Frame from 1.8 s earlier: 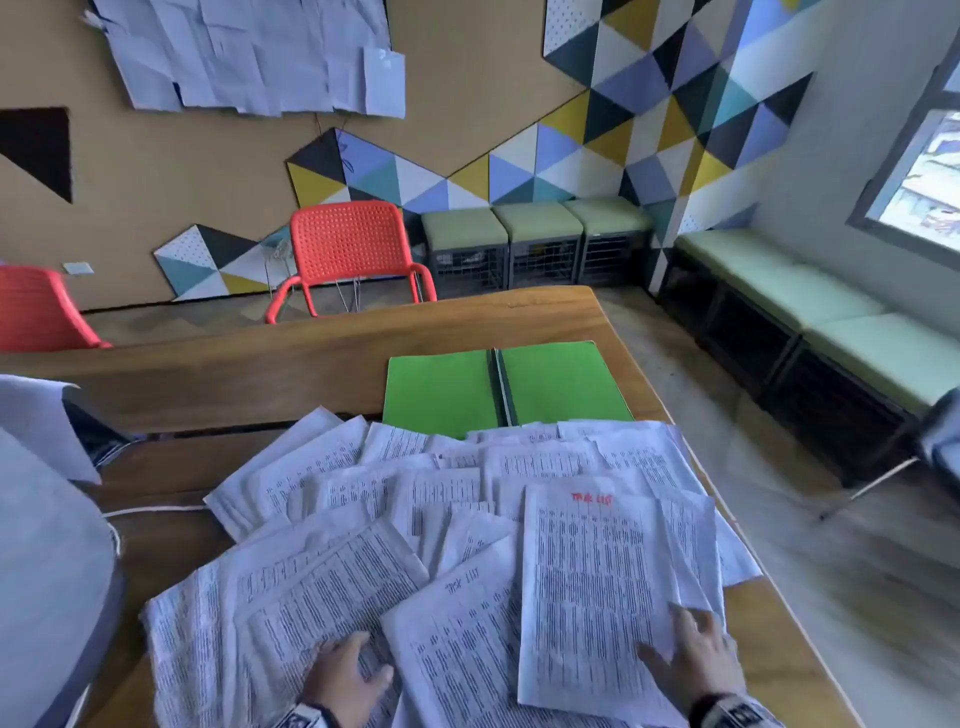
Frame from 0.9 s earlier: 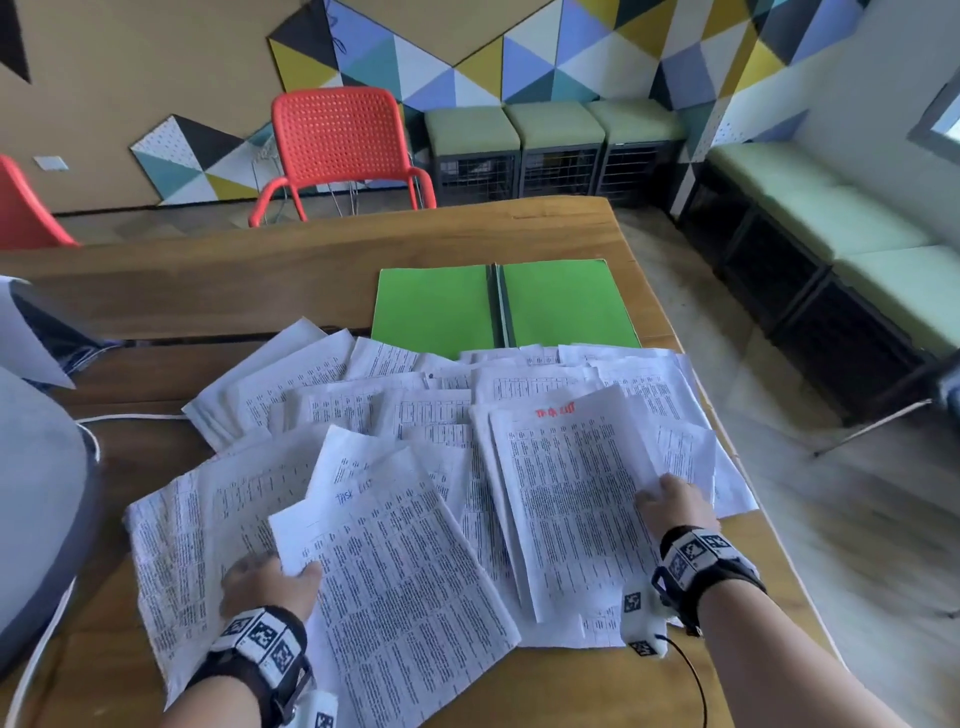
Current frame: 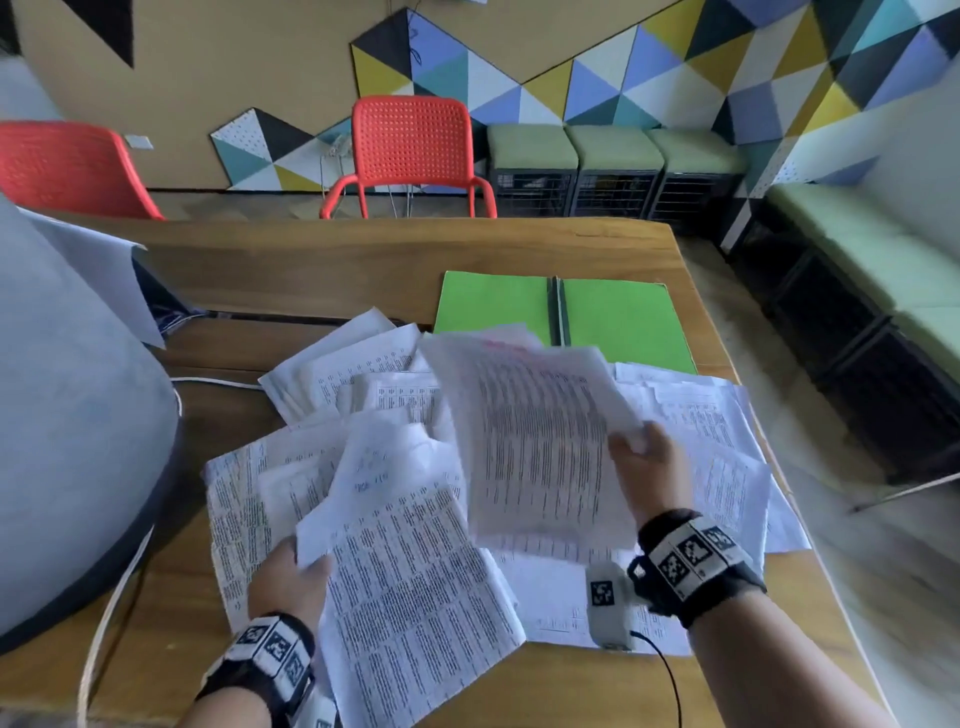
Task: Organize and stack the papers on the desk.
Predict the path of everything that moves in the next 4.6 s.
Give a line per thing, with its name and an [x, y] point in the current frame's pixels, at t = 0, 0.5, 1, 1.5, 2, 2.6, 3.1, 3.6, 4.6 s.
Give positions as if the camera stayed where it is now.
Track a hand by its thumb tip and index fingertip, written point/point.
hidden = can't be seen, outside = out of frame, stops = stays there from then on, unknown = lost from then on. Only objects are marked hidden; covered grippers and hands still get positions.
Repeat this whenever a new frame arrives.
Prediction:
stack of printed papers with red 'Task List' heading: [540, 447] [517, 508] [519, 512] [543, 393] [457, 546] [458, 487] [441, 466] [431, 444] [428, 445]
left hand: [324, 558]/[317, 547] [323, 571]/[297, 577] [308, 560]/[291, 566] [236, 429]/[218, 439] [353, 518]/[342, 538] [340, 481]/[348, 449] [370, 446]/[357, 431] [355, 442]/[330, 398] [349, 362]/[342, 371]
right hand: [615, 437]/[617, 443] [582, 516]/[590, 475] [588, 520]/[589, 515] [607, 440]/[609, 435] [542, 543]/[545, 509] [531, 498]/[530, 463] [516, 444]/[516, 428] [509, 453]/[526, 370] [509, 390]/[517, 379]

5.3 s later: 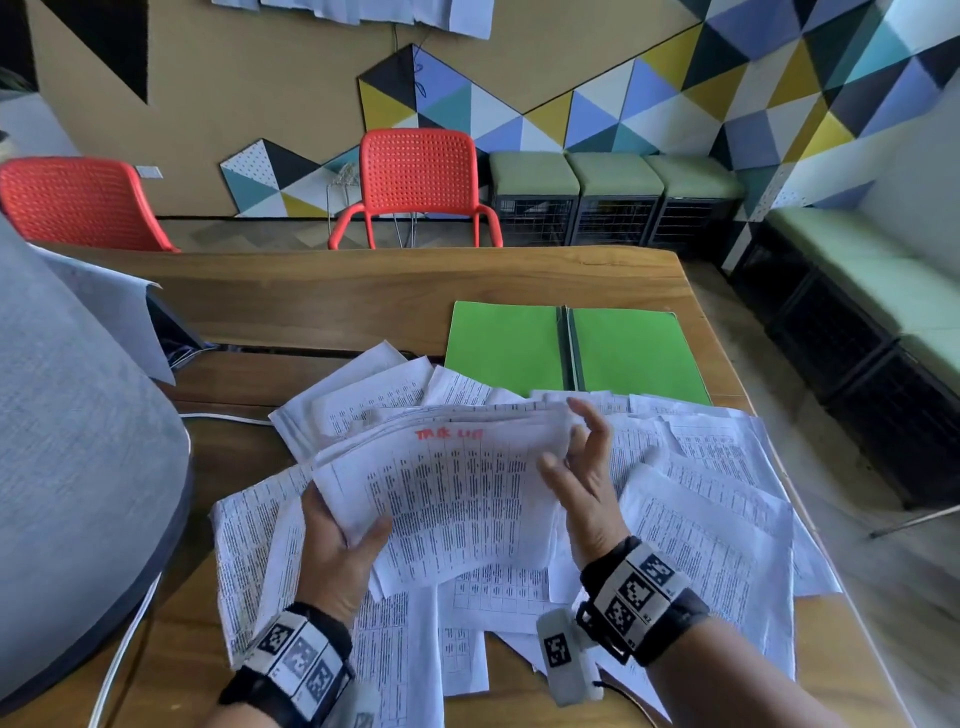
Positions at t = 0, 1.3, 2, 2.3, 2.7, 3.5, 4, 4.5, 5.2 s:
stack of printed papers with red 'Task List' heading: [450, 495] [488, 505] [505, 535] [468, 523] [548, 491] [889, 705] [891, 698] [914, 694] [764, 599]
left hand: [396, 505]/[353, 468] [402, 519]/[406, 501] [420, 570]/[400, 557] [386, 555]/[364, 541] [442, 516]/[434, 501] [715, 676]/[705, 650] [724, 686]/[676, 636] [591, 598]/[583, 557] [304, 595]/[273, 564]
right hand: [538, 457]/[560, 408] [542, 517]/[552, 500] [703, 578]/[718, 543] [661, 565]/[661, 521] [606, 508]/[608, 491] [898, 724]/[901, 689] outside/[894, 727] [700, 622]/[691, 599] [516, 582]/[507, 536]

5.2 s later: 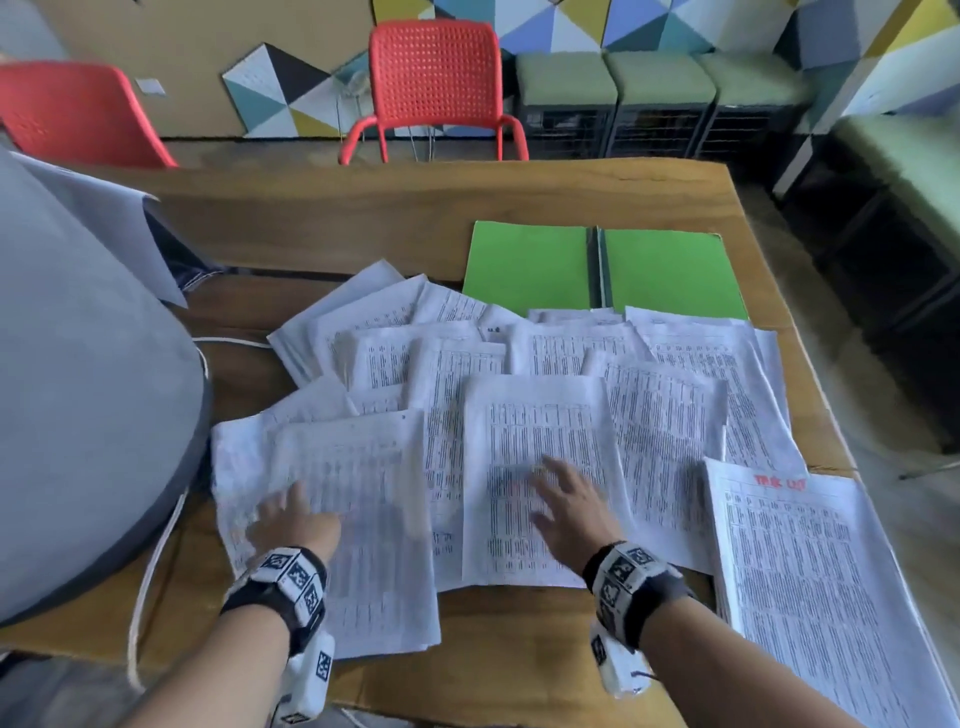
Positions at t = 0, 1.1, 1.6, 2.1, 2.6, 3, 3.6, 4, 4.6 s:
stack of printed papers with red corner label: hidden hidden hidden hidden [576, 509] [576, 509] [576, 509] [562, 454] [528, 396]
left hand: [325, 513]/[293, 484] [260, 391]/[248, 378] [369, 435]/[346, 443] [355, 450]/[335, 446] [325, 479]/[310, 489] [302, 419]/[290, 417] [370, 507]/[351, 470] [352, 454]/[349, 443] [329, 428]/[322, 417]
right hand: [533, 509]/[526, 465] [619, 433]/[620, 449] [618, 444]/[619, 459] [601, 416]/[599, 424] [632, 396]/[630, 399] [619, 344]/[630, 299] [540, 465]/[524, 462] [613, 451]/[638, 433] [606, 389]/[608, 397]

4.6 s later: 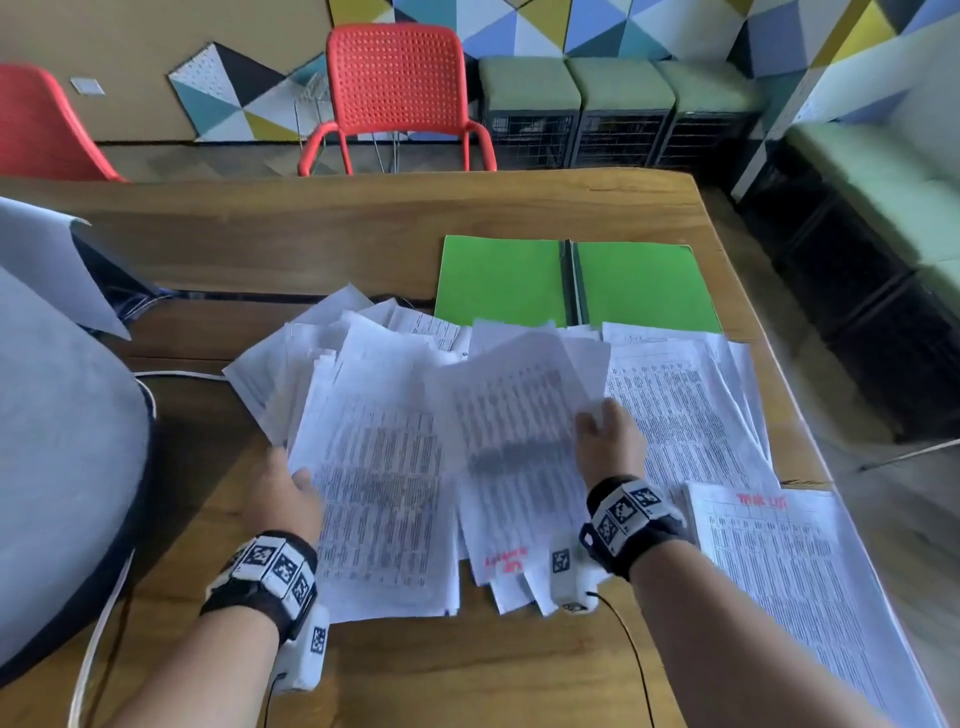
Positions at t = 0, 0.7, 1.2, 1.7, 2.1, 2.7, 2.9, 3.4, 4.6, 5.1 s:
stack of printed papers with red corner label: [513, 450] [424, 529] [380, 474] [489, 482] [478, 450] [449, 474] [448, 474] [484, 387] [592, 433] [798, 632]
left hand: [295, 473]/[286, 460] [338, 514]/[313, 519] [276, 473]/[253, 433] [398, 457]/[373, 416] [409, 435]/[403, 398] [398, 435]/[394, 398] [397, 436]/[398, 400] [439, 459]/[428, 433] [484, 442]/[476, 421] [711, 607]/[706, 603]
right hand: [589, 416]/[591, 425] [518, 479]/[508, 475] [472, 451]/[477, 417] [564, 443]/[611, 365] [543, 389]/[533, 289] [492, 402]/[431, 323] [497, 397]/[438, 350] [601, 413]/[605, 409] [670, 457]/[674, 447] [892, 643]/[878, 597]

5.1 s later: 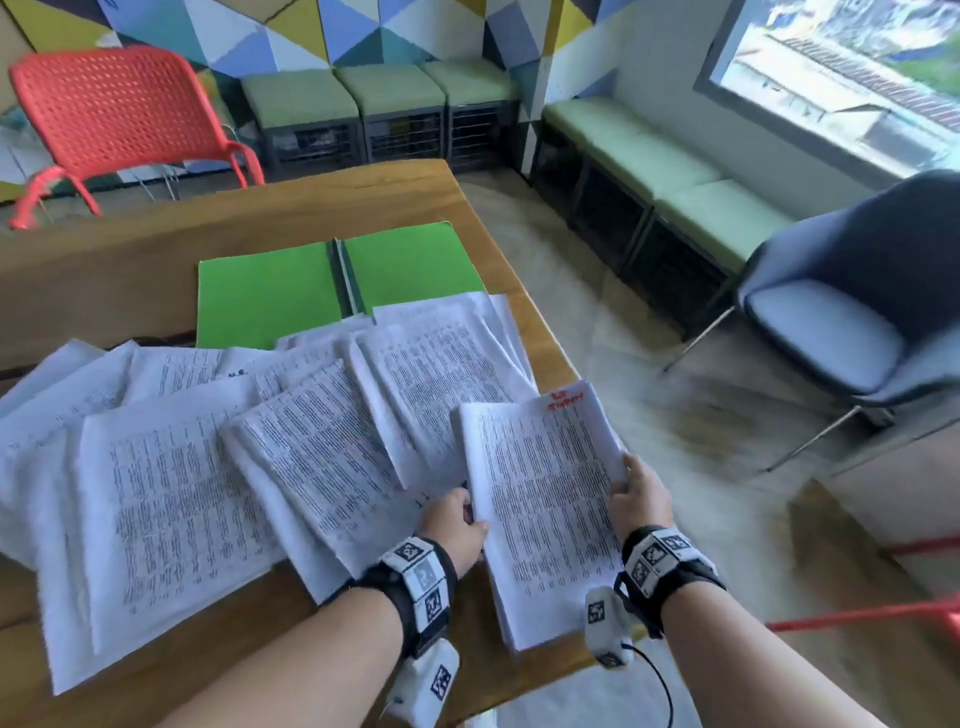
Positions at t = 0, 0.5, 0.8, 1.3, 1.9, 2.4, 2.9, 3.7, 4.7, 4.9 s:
stack of printed papers with red corner label: [547, 510] [561, 515] [565, 517] [579, 479] stops
bundle of printed papers: [442, 383] [442, 383] [442, 383] [430, 373] [289, 407] [257, 478] [180, 484] [157, 469] [229, 476] [235, 462]
left hand: [488, 520]/[483, 519] [498, 533]/[486, 505] [497, 517]/[479, 485] [283, 522]/[271, 509] [203, 478]/[216, 488] [197, 545]/[194, 501] [123, 524]/[75, 496] [4, 582]/outside [70, 498]/[61, 478] outside
right hand: [624, 490]/[614, 460] [627, 497]/[625, 449] [622, 491]/[613, 444] [386, 482]/[411, 415] [319, 494]/[286, 462] [373, 438]/[382, 420] [307, 445]/[313, 449] [290, 460]/[295, 452] [342, 448]/[339, 440] [347, 436]/[348, 429]

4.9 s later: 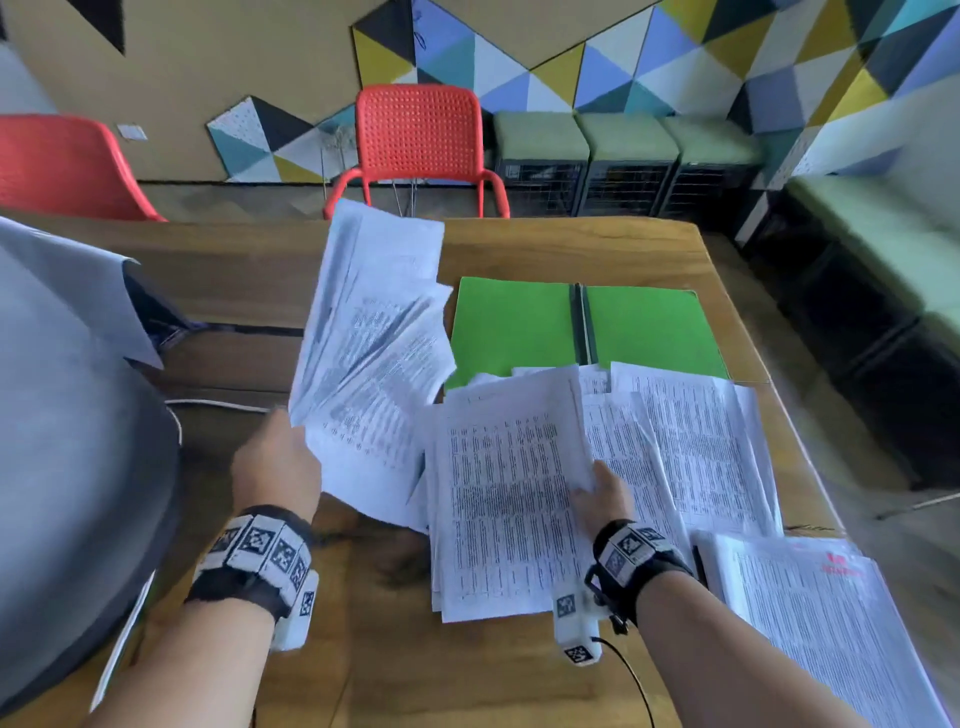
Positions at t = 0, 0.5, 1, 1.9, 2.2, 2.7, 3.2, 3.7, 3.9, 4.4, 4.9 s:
bundle of printed papers: [507, 492] [486, 530] [506, 572] [533, 416] [532, 476] [514, 455] [501, 494] [515, 483] [516, 483] [476, 487] [414, 587]
small bunch of printed sheets: [698, 447] [698, 447] [698, 447] [698, 447] [698, 447] [698, 447] [698, 447] [680, 441] [663, 437] [622, 359] [462, 437]
left hand: [291, 430]/[288, 432] [390, 570]/[392, 560] [412, 592]/[406, 578] [443, 478]/[436, 432] [454, 481]/[439, 445] [444, 474]/[449, 476] [445, 487]/[434, 484] [463, 475]/[452, 473] [464, 473]/[451, 472] [419, 490]/[409, 482] [373, 513]/[363, 533]
right hand: [575, 490]/[576, 483] [572, 492]/[567, 518] [603, 485]/[552, 524] [604, 468]/[613, 428] [590, 494]/[621, 423] [575, 479]/[587, 465] [638, 498]/[672, 477] [736, 475]/[741, 474] [721, 467]/[725, 465] [680, 400]/[669, 389] [542, 451]/[548, 412]

